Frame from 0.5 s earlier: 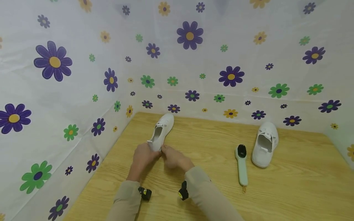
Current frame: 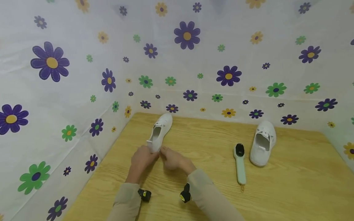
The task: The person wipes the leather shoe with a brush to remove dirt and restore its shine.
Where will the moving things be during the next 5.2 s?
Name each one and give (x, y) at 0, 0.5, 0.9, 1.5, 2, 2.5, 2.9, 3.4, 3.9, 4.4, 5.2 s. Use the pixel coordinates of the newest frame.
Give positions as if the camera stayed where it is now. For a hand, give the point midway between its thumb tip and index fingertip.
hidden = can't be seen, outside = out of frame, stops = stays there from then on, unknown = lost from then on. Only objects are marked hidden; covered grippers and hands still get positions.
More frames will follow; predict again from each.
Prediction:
white leather shoe: (263, 142) (263, 142) (263, 142) (263, 142) (263, 142) (263, 142) (263, 142) (263, 142) (266, 139) (266, 135) (238, 133)
left hand: (151, 151) (154, 155) (168, 152) (179, 142) (183, 142) (188, 139) (221, 143) (251, 146) (249, 144) (243, 135) (213, 131)
right hand: (158, 153) (171, 152) (183, 156) (211, 150) (222, 158) (231, 155) (260, 158) (266, 166) (270, 170) (268, 170) (262, 168)

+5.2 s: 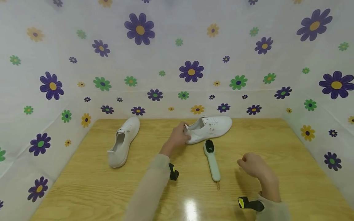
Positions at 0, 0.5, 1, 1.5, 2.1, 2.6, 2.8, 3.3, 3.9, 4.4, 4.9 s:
white leather shoe: (207, 129) (198, 135) (190, 142) (189, 149) (188, 149) (188, 149) (188, 149) stops
pale green shoe brush: (212, 160) (212, 160) (216, 160) (218, 159) (218, 160) (220, 161) (220, 161) (220, 162) (221, 166) (222, 167) (221, 170)
left hand: (184, 130) (173, 137) (165, 145) (160, 145) (161, 148) (161, 149) (160, 148) (159, 146) stops
right hand: (231, 162) (226, 162) (217, 158) (214, 159) (213, 158) (216, 158) (216, 158) (217, 159) (217, 163) (216, 165) (217, 168)

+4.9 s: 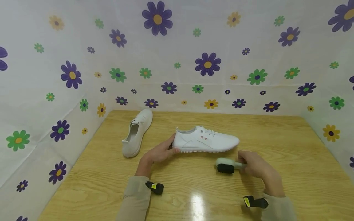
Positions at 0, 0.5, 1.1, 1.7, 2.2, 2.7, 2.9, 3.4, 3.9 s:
white leather shoe: (204, 140) (203, 140) (211, 143) (212, 143) (212, 144) (212, 143) stops
pale green shoe brush: (235, 166) (227, 140) (193, 145) (189, 149) (189, 147) (190, 147) (200, 141) (201, 140) (202, 138)
right hand: (231, 164) (220, 144) (190, 144) (186, 146) (185, 145) (186, 146) (190, 144) (192, 144) (194, 143)

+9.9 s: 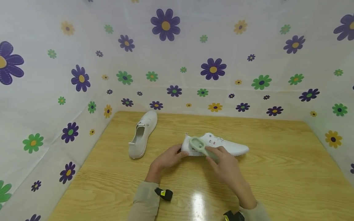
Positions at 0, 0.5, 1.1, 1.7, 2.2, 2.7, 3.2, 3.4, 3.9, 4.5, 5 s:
pale green shoe brush: (205, 150) (202, 154) (204, 152) (207, 149) (213, 150) (218, 147) (219, 146) (208, 149) (209, 150) (209, 151) (214, 152)
right hand: (200, 150) (198, 153) (200, 152) (203, 149) (207, 149) (210, 148) (210, 148) (205, 149) (206, 149) (206, 151) (209, 150)

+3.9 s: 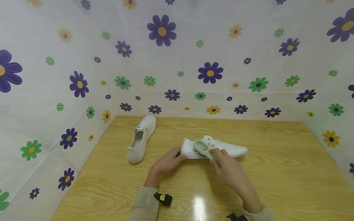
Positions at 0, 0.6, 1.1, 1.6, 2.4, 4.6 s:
pale green shoe brush: (208, 153) (208, 155) (213, 155) (211, 157) (219, 154) hidden
right hand: (204, 153) (204, 154) (208, 153) (206, 154) (213, 152) unknown

